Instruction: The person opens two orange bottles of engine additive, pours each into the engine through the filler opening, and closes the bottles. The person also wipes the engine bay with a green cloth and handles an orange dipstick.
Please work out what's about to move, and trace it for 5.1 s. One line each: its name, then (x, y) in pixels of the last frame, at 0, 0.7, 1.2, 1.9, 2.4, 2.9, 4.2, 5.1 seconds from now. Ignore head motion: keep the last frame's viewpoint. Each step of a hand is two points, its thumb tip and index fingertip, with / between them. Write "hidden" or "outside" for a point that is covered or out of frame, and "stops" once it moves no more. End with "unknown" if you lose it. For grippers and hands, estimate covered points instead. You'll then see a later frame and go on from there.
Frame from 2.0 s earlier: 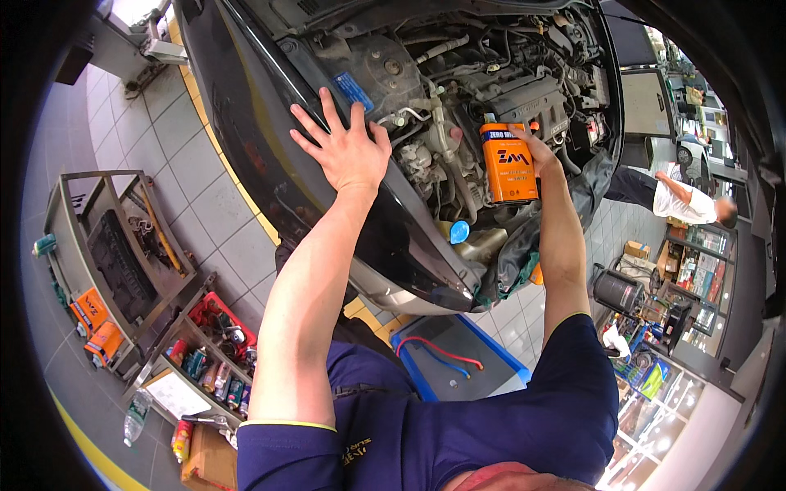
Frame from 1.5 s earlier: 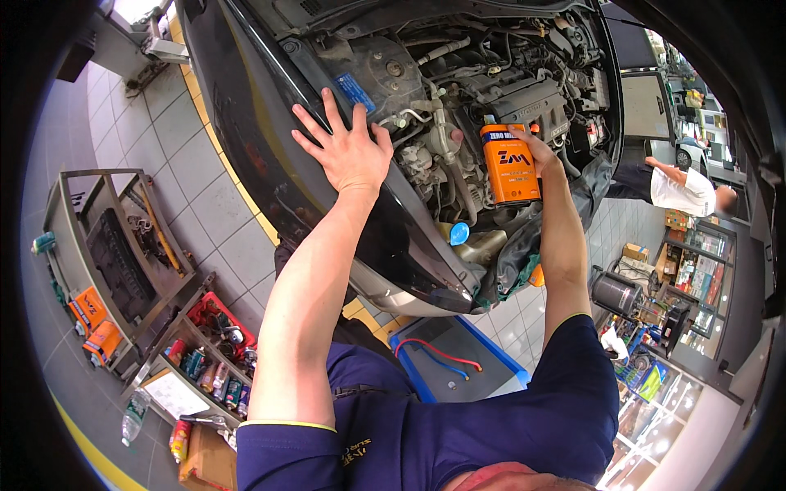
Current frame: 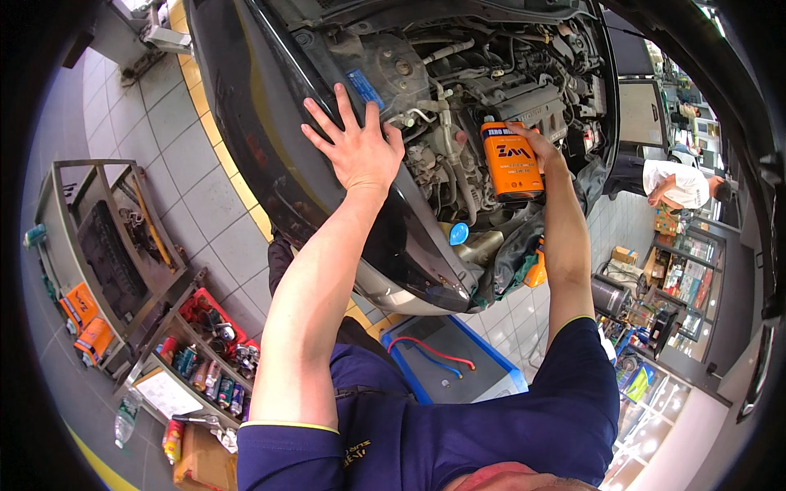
orange engine additive bottle: (512, 161) (517, 157) (521, 156) (524, 150) (525, 141) (524, 132) (519, 151) (507, 184)
left hand: (383, 127)/(371, 111) (385, 128)/(373, 111) (385, 128)/(374, 112) (387, 128)/(374, 112) (389, 128)/(376, 112) (390, 128)/(376, 113) (386, 129)/(374, 111) (388, 121)/(361, 97)
right hand: (507, 124)/(500, 134) (508, 119)/(502, 130) (508, 118)/(504, 129) (501, 116)/(506, 125) (496, 119)/(513, 120) (494, 123)/(514, 108) (495, 123)/(519, 116) (515, 171)/(533, 163)

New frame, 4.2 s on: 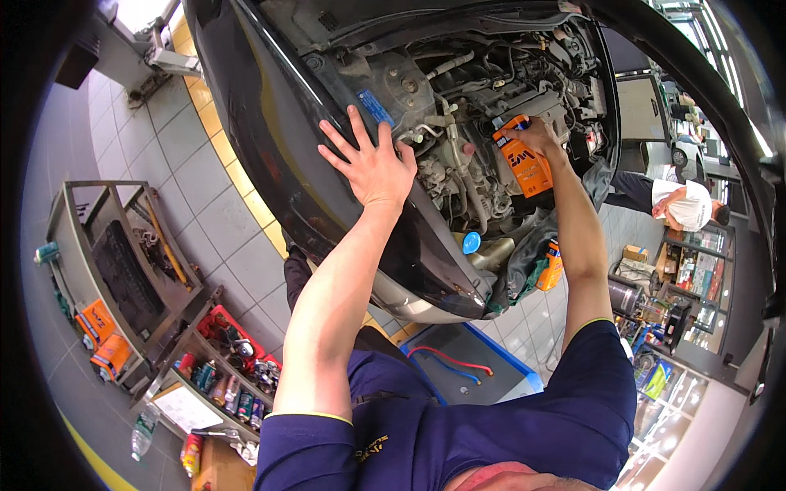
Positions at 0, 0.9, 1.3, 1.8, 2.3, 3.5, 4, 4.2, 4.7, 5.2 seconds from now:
orange engine additive bottle: (524, 158) (514, 192) (453, 321) (385, 379) (363, 397) (422, 414) (322, 455) (289, 461) (251, 452) (202, 427)
small black bottle cap: hidden hidden (512, 282) (512, 282) hidden (491, 377) (374, 448) (335, 454) (257, 442) hidden
left hand: (397, 146)/(384, 129) (398, 139)/(372, 117) (444, 317)/(451, 284) (391, 384)/(380, 361) (371, 403)/(354, 388) (424, 424)/(401, 415) (332, 454)/(300, 460) (307, 457)/(273, 461) (272, 461)/(233, 437) (213, 433)/(188, 402)
right hand: (500, 133)/(522, 124) (521, 179)/(537, 169) (468, 331)/(486, 300) (485, 312)/(485, 311) (488, 268)/(503, 265) (482, 401)/(487, 380) (364, 462)/(343, 473) (335, 463)/(297, 479) (264, 456)/(228, 457) (195, 411)/(162, 415)

